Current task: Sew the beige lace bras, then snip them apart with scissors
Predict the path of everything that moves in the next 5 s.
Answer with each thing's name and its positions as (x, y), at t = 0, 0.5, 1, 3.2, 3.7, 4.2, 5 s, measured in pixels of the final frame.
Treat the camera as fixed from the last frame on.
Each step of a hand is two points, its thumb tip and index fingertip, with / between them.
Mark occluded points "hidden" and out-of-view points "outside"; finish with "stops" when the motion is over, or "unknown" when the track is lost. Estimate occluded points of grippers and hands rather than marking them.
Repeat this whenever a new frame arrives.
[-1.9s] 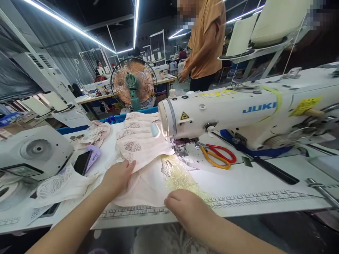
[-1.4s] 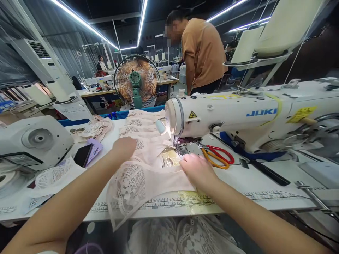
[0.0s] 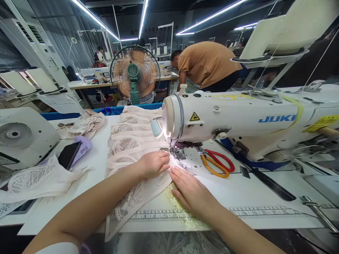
beige lace bra: (135, 169) (135, 168) (136, 165) (131, 148) (135, 129) stops
beige lace bra: hidden hidden hidden outside outside (143, 184) (133, 174)
left hand: (169, 167)/(170, 161) (169, 166)/(171, 160) (169, 164)/(169, 157) (127, 190)/(129, 173) outside unknown

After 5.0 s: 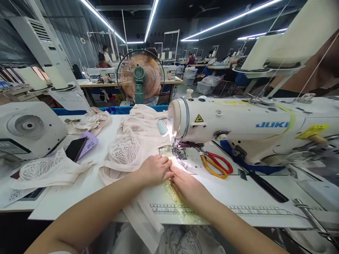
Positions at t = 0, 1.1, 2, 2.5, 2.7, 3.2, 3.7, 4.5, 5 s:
left hand: (173, 174)/(171, 164) (171, 161)/(170, 159) (168, 162)/(173, 159) (165, 155)/(168, 152) (164, 155)/(166, 151) (117, 166)/(125, 158) unknown
right hand: (175, 179)/(167, 173) (176, 183)/(172, 172) (178, 183)/(171, 178) (176, 185)/(169, 181) (149, 217)/(150, 201) (175, 215)/(161, 220) (186, 180)/(186, 186) (165, 179)/(161, 168) (179, 184)/(174, 174)

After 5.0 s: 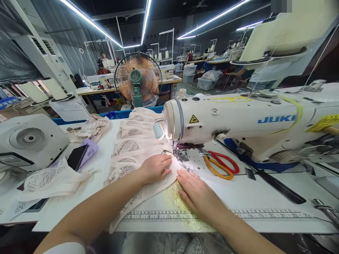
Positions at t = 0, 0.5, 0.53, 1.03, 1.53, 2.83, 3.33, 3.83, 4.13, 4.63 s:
beige lace bra: (137, 169) (137, 168) (137, 168) (136, 162) (135, 161) (134, 151) (138, 136) stops
beige lace bra: hidden hidden hidden hidden hidden outside outside outside (125, 198) (127, 181)
left hand: (171, 171)/(173, 162) (172, 168)/(173, 162) (172, 168)/(173, 162) (170, 164)/(172, 157) (171, 172)/(177, 168) (126, 186)/(129, 173) outside outside/(158, 232) (94, 189)/(102, 179) (154, 173)/(159, 172)

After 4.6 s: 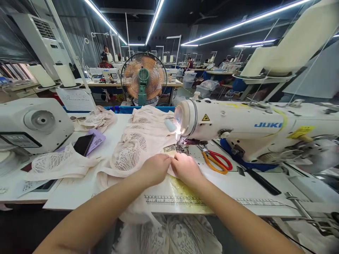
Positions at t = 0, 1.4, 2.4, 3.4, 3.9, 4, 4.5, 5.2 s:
beige lace bra: (135, 169) (143, 162) (145, 166) (143, 164) (148, 165) (150, 163) (147, 169) (147, 165)
left hand: (162, 163)/(165, 163) (174, 161)/(176, 161) (165, 161)/(175, 163) (165, 153)/(171, 153) (129, 161)/(137, 155) (128, 160)/(135, 155) (150, 149)/(152, 148) (172, 145)/(171, 146)
right hand: (175, 163)/(174, 166) (181, 176)/(174, 166) (194, 170)/(187, 170) (172, 200)/(169, 188) (173, 204)/(167, 208) (183, 200)/(180, 208) (186, 169)/(183, 170) (169, 181)/(167, 168)

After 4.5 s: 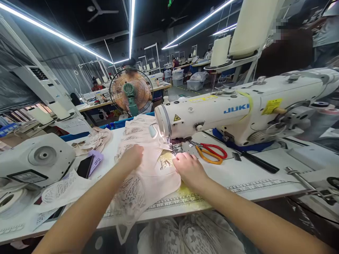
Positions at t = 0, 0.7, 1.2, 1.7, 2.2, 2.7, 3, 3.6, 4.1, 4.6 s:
beige lace bra: (142, 178) (143, 174) (141, 170) (141, 169) (141, 167) (141, 165) (141, 164) (141, 163) stops
left hand: (142, 158)/(145, 157) (165, 148)/(165, 149) (164, 187)/(168, 182) (170, 166)/(170, 165) (172, 166)/(172, 158) (173, 165)/(173, 156) (173, 166)/(170, 159) (173, 166)/(173, 158) (171, 164)/(172, 155) (174, 169)/(177, 166)
right hand: (181, 169)/(179, 171) (168, 185)/(164, 172) (165, 196)/(164, 179) (177, 186)/(169, 173) (180, 180)/(179, 174) (180, 178)/(177, 170) (180, 178)/(178, 170) (180, 178)/(178, 172) (180, 178)/(177, 170) (179, 177)/(174, 165)

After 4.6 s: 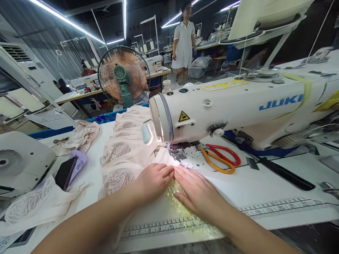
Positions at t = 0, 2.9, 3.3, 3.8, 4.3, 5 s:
beige lace bra: (129, 171) (126, 137) stops
beige lace bra: hidden (131, 192) (121, 186) (127, 184) (124, 185) (126, 181)
right hand: (178, 190)/(172, 173) (159, 171)/(159, 169) (178, 194)/(172, 188) (184, 198)/(179, 190) (185, 204)/(177, 191) (178, 195)/(172, 183)

